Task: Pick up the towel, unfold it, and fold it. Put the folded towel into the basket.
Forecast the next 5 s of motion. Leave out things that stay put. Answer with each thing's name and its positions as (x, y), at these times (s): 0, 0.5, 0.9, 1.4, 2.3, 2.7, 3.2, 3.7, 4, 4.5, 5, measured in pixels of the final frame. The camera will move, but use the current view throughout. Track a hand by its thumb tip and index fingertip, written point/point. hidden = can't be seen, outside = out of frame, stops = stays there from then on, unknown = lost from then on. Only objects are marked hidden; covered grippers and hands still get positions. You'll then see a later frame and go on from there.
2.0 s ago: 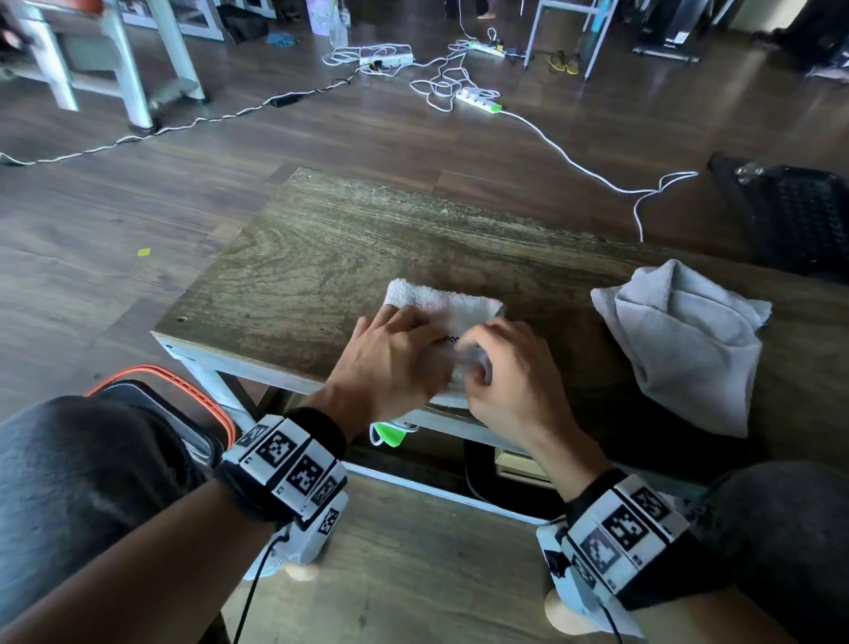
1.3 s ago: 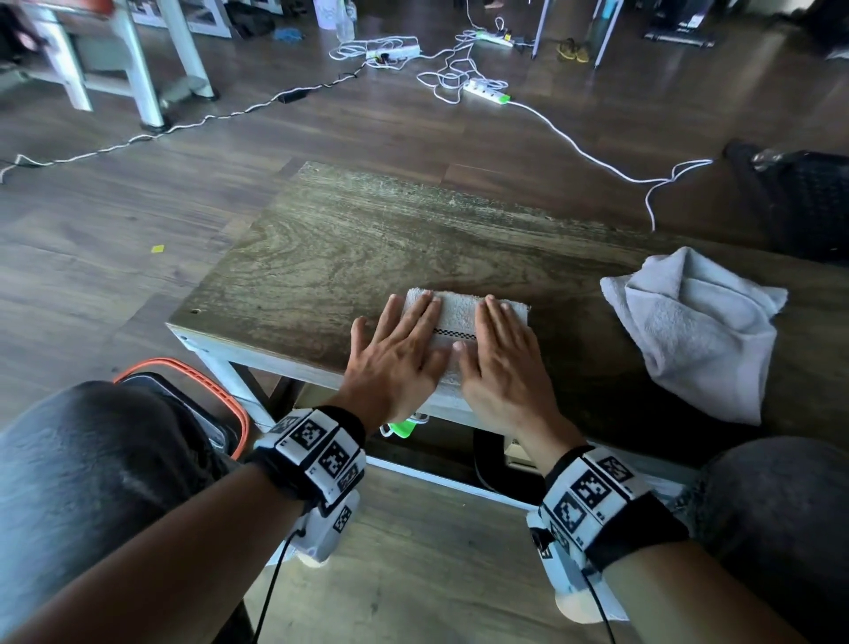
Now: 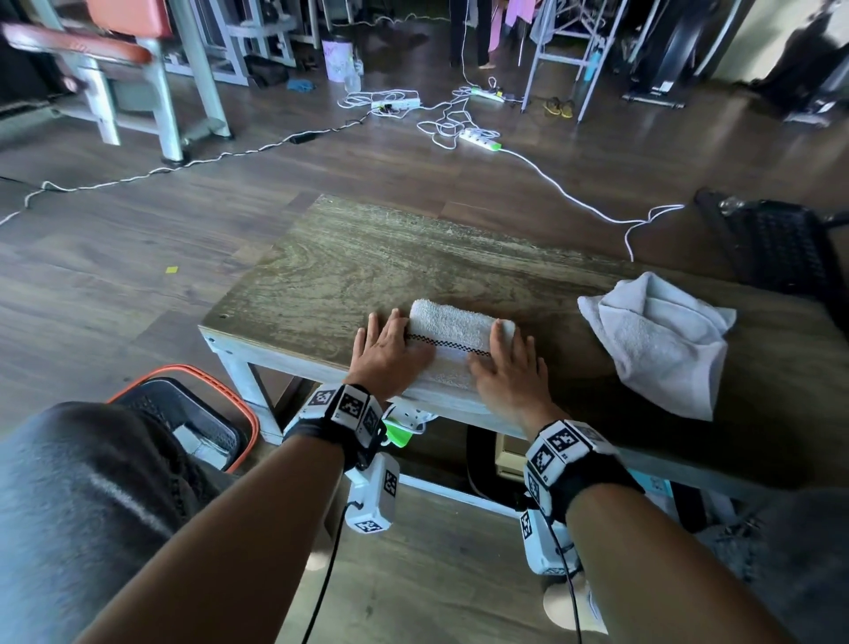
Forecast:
white towel with checkered stripe: (455, 352) (445, 363) (400, 313) (205, 303) (151, 473) (162, 469) (163, 468) (152, 461) (152, 461) hidden hidden
left hand: (431, 347)/(402, 314) (424, 344)/(412, 350) (366, 291)/(356, 274) (133, 289)/(107, 296) (123, 484)/(124, 486) (143, 472)/(148, 478) (143, 488)/(139, 492) (108, 415)/(108, 424) (99, 363)/(108, 381) (218, 291)/(227, 312) (427, 295)/(430, 312)
right hand: (471, 355)/(496, 323) (454, 366)/(498, 336) (446, 305)/(450, 296) (264, 273)/(271, 220) (160, 449)/(157, 455) (170, 442)/(171, 434) (179, 465)/(185, 462) (129, 387)/(130, 400) (126, 330)/(125, 343) (251, 273)/(250, 282) (470, 312)/(463, 322)

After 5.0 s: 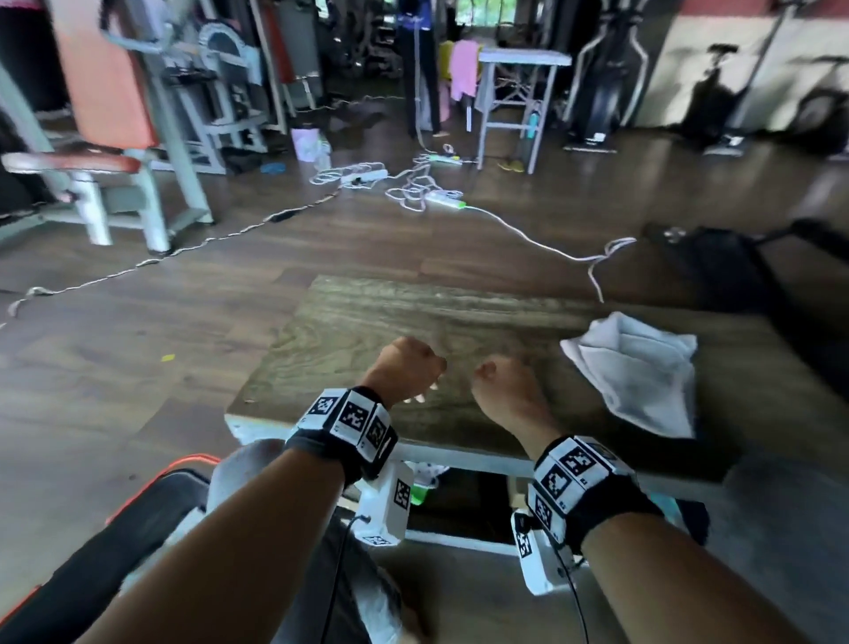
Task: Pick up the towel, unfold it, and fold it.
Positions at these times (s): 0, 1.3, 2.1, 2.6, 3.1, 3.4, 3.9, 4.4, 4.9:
white towel with checkered stripe: (637, 370) (603, 359) (580, 354) (566, 383) (512, 355) (535, 370) (540, 364) (531, 354) (517, 369)
left hand: (439, 363)/(442, 377) (525, 359)/(523, 345) (533, 329)/(526, 347) (545, 374)/(544, 350) (473, 326)/(457, 300) (524, 354)/(521, 353) (538, 360)/(531, 353) (531, 365)/(521, 325) (504, 312)/(492, 326)
right hand: (477, 373)/(472, 382) (580, 391)/(577, 392) (564, 388)/(581, 332) (549, 360)/(560, 366) (575, 346)/(570, 341) (550, 356)/(548, 348) (557, 347)/(555, 353) (562, 349)/(578, 367) (539, 399)/(543, 380)

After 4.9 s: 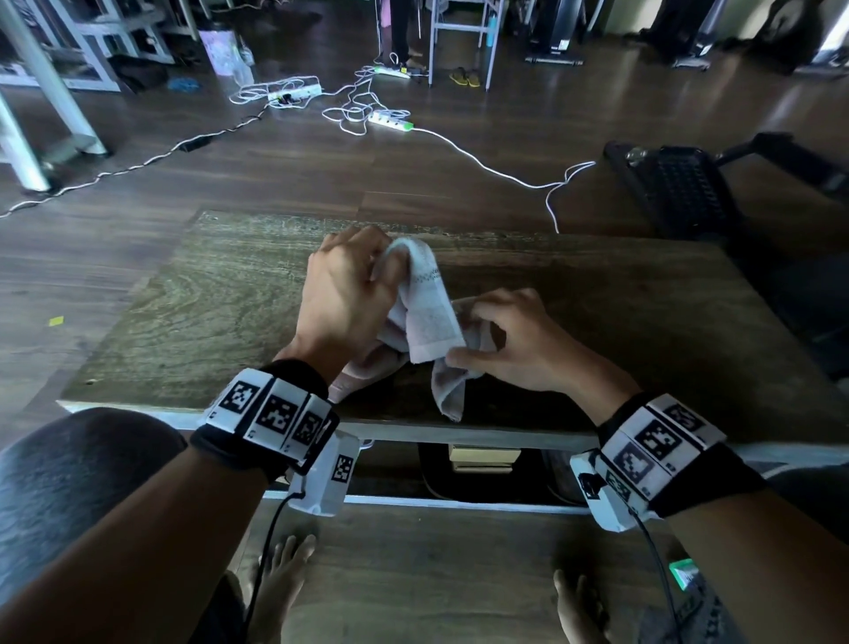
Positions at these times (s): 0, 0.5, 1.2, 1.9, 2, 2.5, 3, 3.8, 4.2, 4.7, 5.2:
white towel with checkered stripe: (422, 323) (445, 331) (445, 331) (433, 357) (432, 365) (430, 349) (427, 321) (422, 387) (402, 397) (460, 134) (451, 146)
left hand: (395, 250)/(384, 269) (445, 314)/(442, 291) (425, 311)/(437, 236) (406, 327)/(454, 315) (430, 342)/(463, 331) (423, 311)/(401, 312) (352, 291)/(358, 297) (291, 346)/(295, 353) (363, 372)/(362, 373) (378, 69)/(378, 73) (347, 68)/(345, 79)
right hand: (447, 358)/(457, 334) (458, 290)/(459, 302) (452, 300)/(445, 310) (466, 301)/(463, 254) (468, 305)/(456, 247) (490, 271)/(482, 271) (574, 253)/(566, 248) (536, 333)/(533, 342) (409, 364)/(415, 372) (534, 98)/(525, 100) (557, 113)/(551, 118)

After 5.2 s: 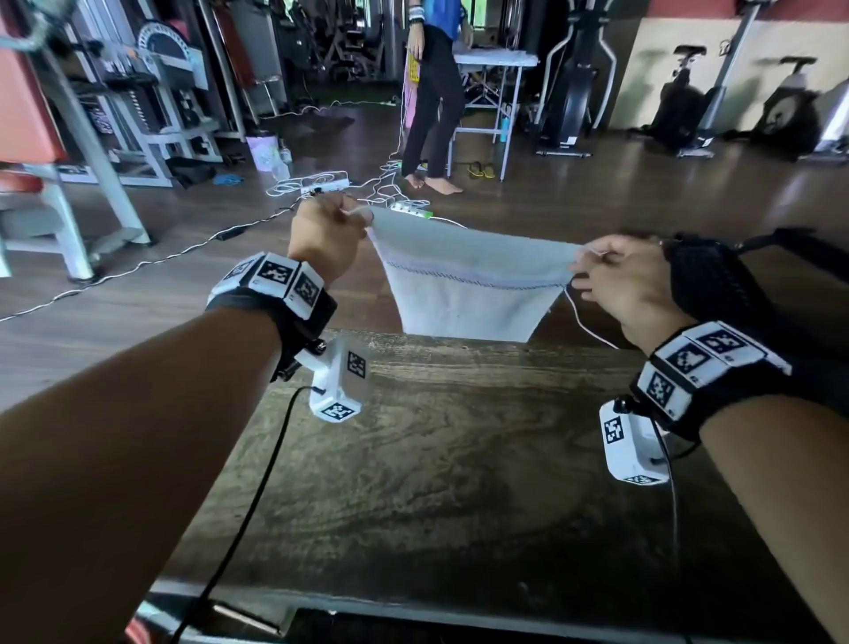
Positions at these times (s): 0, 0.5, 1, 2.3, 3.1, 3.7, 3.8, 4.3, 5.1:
white towel with checkered stripe: (471, 283) (463, 347) (453, 475) outside (461, 501) (459, 511) (456, 513) (468, 535) (475, 533)
left hand: (369, 214)/(366, 225) (344, 325)/(337, 336) (318, 476)/(324, 491) (287, 569)/(273, 623) (352, 366)/(355, 376) (369, 401)/(369, 399) (377, 409)/(378, 397) (493, 460)/(486, 441) (484, 430)/(486, 423)
right hand: (580, 250)/(575, 258) (591, 354)/(589, 365) (617, 498)/(609, 509) (711, 564)/(701, 592) (568, 374)/(564, 387) (539, 403)/(539, 405) (529, 405)/(531, 403) (493, 449)/(482, 426) (506, 428)/(505, 420)

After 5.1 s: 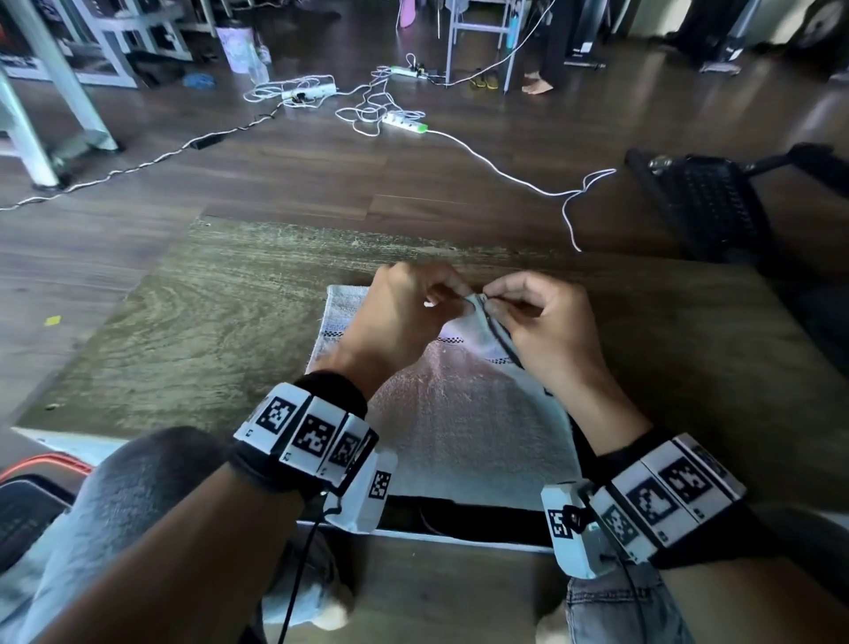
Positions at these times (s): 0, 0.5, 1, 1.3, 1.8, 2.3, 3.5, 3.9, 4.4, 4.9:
white towel with checkered stripe: (451, 402) (456, 405) (458, 406) (457, 406) (457, 403) (449, 402) (433, 227) (431, 281) (417, 414) (421, 372)
left hand: (464, 306)/(467, 299) (476, 310)/(466, 303) (473, 310)/(476, 297) (467, 310)/(471, 304) (478, 322)/(467, 307) (399, 326)/(397, 312) (234, 74)/(224, 49) (242, 283)/(233, 274) (276, 420)/(281, 412) (321, 313)/(317, 310)
right hand: (488, 306)/(486, 294) (492, 306)/(496, 296) (490, 307)/(496, 295) (474, 305)/(476, 298) (489, 298)/(487, 304) (578, 267)/(565, 274) (699, 69)/(678, 78) (619, 265)/(616, 285) (568, 408)/(563, 422) (530, 318)/(535, 333)

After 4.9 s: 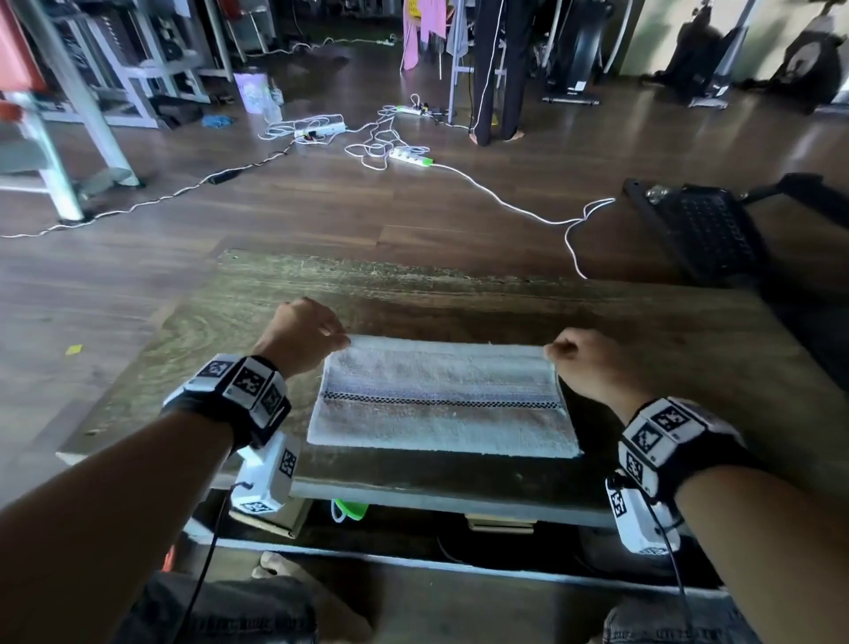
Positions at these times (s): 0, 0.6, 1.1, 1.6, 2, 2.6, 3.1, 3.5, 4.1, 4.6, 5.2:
white towel with checkered stripe: (442, 396) (445, 384) (452, 400) (452, 402) (450, 401) (453, 421) (454, 422) (454, 422) (454, 422) (452, 408) (465, 422)
left hand: (347, 340)/(343, 337) (350, 319)/(344, 314) (325, 448)/(332, 436) (332, 406)/(311, 426) (344, 420)/(337, 393) (426, 396)/(421, 381) (449, 402)/(444, 361) (437, 405)/(423, 360) (419, 413)/(398, 365) (424, 412)/(374, 375) (374, 524)/(435, 439)
right hand: (545, 343)/(550, 357) (558, 333)/(563, 338) (586, 452)/(583, 445) (581, 418)/(587, 438) (573, 433)/(574, 423) (488, 416)/(487, 409) (459, 413)/(455, 371) (484, 413)/(502, 371) (496, 417)/(541, 375) (497, 432)/(506, 437) (513, 521)/(488, 443)

